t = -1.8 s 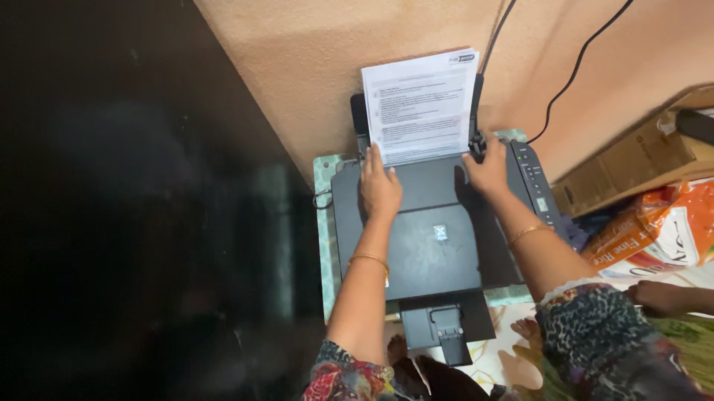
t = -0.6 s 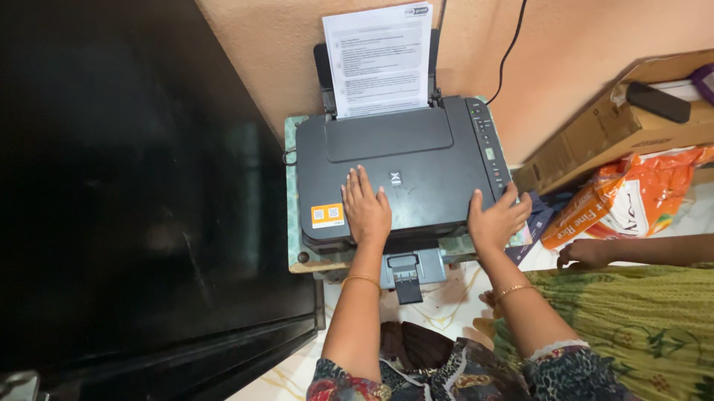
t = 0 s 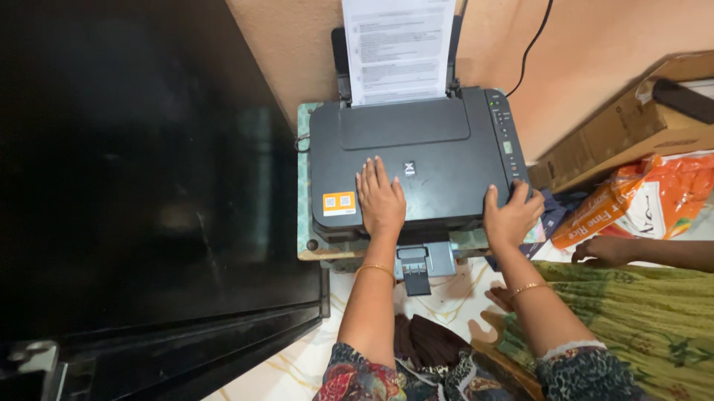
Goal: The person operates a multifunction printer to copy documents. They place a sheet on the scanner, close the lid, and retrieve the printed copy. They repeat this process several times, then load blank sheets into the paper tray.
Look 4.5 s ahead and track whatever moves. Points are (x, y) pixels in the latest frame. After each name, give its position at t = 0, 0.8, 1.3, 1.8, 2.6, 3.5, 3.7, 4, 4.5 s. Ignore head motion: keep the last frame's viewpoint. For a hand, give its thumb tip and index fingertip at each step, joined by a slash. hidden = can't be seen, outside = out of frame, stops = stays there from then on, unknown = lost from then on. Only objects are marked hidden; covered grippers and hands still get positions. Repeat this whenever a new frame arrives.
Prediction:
left hand: (396, 178)/(376, 157) (357, 172)/(341, 156) (358, 172)/(344, 156) stops
right hand: (491, 189)/(516, 181) (450, 166)/(463, 148) (451, 167)/(461, 150) (452, 167)/(461, 151) (452, 165)/(459, 152) (450, 167)/(457, 154) stops

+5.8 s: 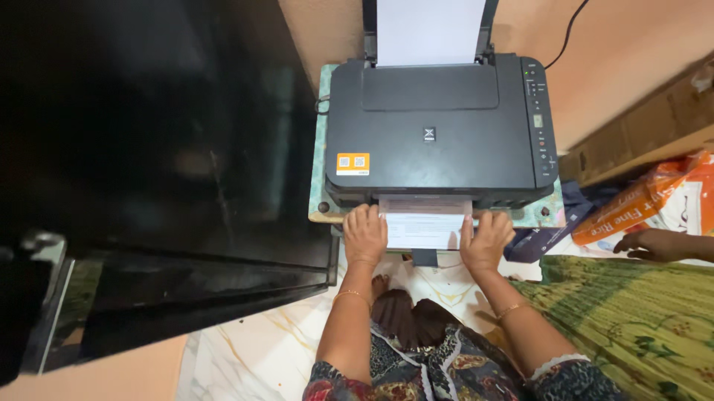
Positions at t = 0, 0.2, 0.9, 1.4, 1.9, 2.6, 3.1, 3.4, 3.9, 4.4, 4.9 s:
printed paper sheet: (425, 223) (425, 223) (426, 244) (427, 259) (426, 287) (421, 286) (446, 138) (458, 27) outside outside outside
left hand: (384, 217)/(374, 206) (371, 226)/(359, 219) (389, 227)/(376, 218) (381, 254)/(379, 240) (378, 286)/(377, 272) (381, 258)/(380, 249) (379, 126)/(372, 127) (375, 45)/(368, 29) outside (391, 27)/(349, 4) (382, 110)/(357, 87)
right hand: (466, 218)/(477, 217) (474, 225)/(484, 223) (470, 223)/(479, 220) (469, 246)/(479, 241) (468, 262)/(472, 255) (470, 258)/(474, 250) (501, 118)/(503, 119) (527, 12)/(530, 11) outside (499, 16)/outside outside

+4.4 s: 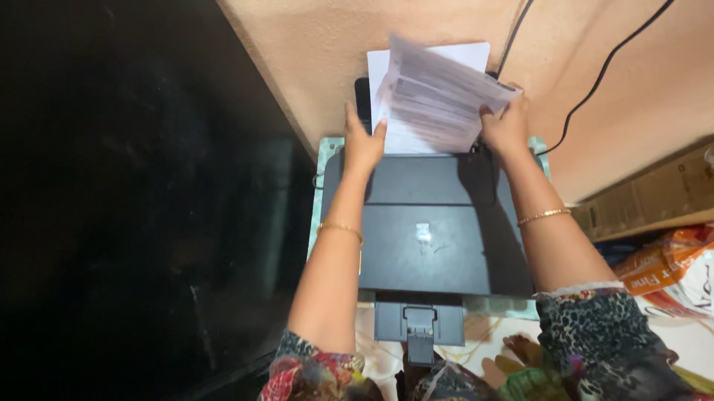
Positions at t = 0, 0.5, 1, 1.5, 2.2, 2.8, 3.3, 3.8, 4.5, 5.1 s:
printed paper sheet: (437, 100) (444, 81) (435, 114) (431, 140) stops
dark grey scanner lid: (425, 225) (425, 225) (425, 225) (424, 222) (439, 208) (473, 135) (468, 134) (467, 137) (467, 115) (467, 156)
white sheet with blank back: hidden hidden hidden hidden (435, 335) (435, 335) (445, 242) (443, 243) (480, 212) (457, 243)
left hand: (384, 121)/(346, 101) (377, 198)/(352, 176) (358, 225)/(333, 205) (334, 249)/(311, 251) (332, 229)/(308, 214) (389, 143)/(369, 93) (385, 138)/(367, 88) (388, 141)/(368, 92) (416, 122)/(388, 74) (420, 176)/(381, 124)
right hand: (485, 109)/(507, 88) (516, 58)/(510, 45) (501, 93)/(513, 80) (428, 298)/(416, 247) (467, 250)/(477, 205) (525, 166)/(553, 146) (407, 282)/(405, 261) (411, 269)/(413, 263) (531, 238)/(529, 239) (490, 270)/(528, 268)

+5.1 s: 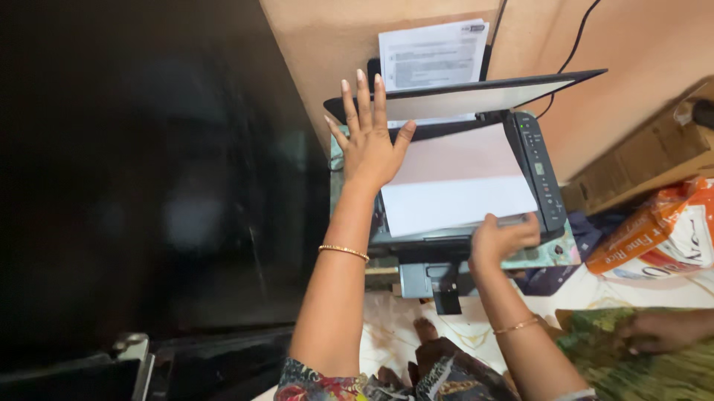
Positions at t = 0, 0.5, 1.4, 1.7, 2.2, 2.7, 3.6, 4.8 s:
dark grey scanner lid: (457, 98) (455, 107) (455, 109) (452, 114) (449, 126) (439, 175) (429, 180) (421, 184)
left hand: (417, 124)/(379, 79) (413, 131)/(376, 89) (411, 135)/(378, 93) (406, 145)/(373, 104) (406, 165)/(376, 126) (401, 242)/(384, 216) (416, 236)/(403, 209) (417, 204)/(402, 181)
right hand: (489, 219)/(524, 213) (428, 227)/(441, 204) (426, 227)/(437, 204) (425, 229)/(436, 205) (436, 224)/(451, 203) (523, 214)/(526, 214) (451, 229)/(459, 201) (494, 211)/(535, 205)

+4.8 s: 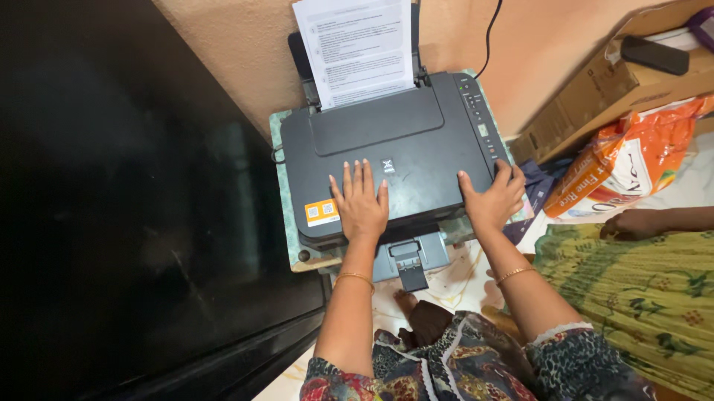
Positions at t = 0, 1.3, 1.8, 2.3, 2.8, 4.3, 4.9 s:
left hand: (384, 182)/(364, 160) (344, 185)/(321, 167) stops
right hand: (460, 175)/(498, 162) (418, 169)/(428, 141) stops

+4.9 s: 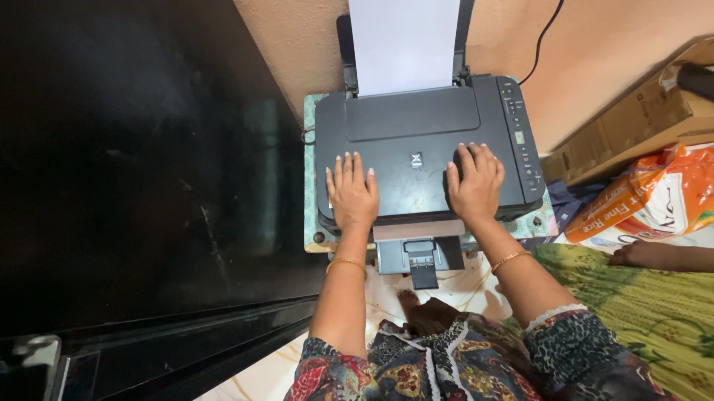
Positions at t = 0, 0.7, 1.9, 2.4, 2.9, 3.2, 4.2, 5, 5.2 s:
printed paper sheet: (418, 231) (418, 231) (418, 231) (418, 231) (418, 231) (418, 231) (422, 286) (408, 297) (396, 312)
right hand: (450, 166)/(461, 146) (450, 166)/(462, 148) (450, 166)/(462, 147) (450, 165)/(461, 148) (450, 165)/(461, 147) (452, 164)/(462, 148) (468, 244)/(480, 235) (453, 253)/(461, 254) (440, 252)/(447, 251)

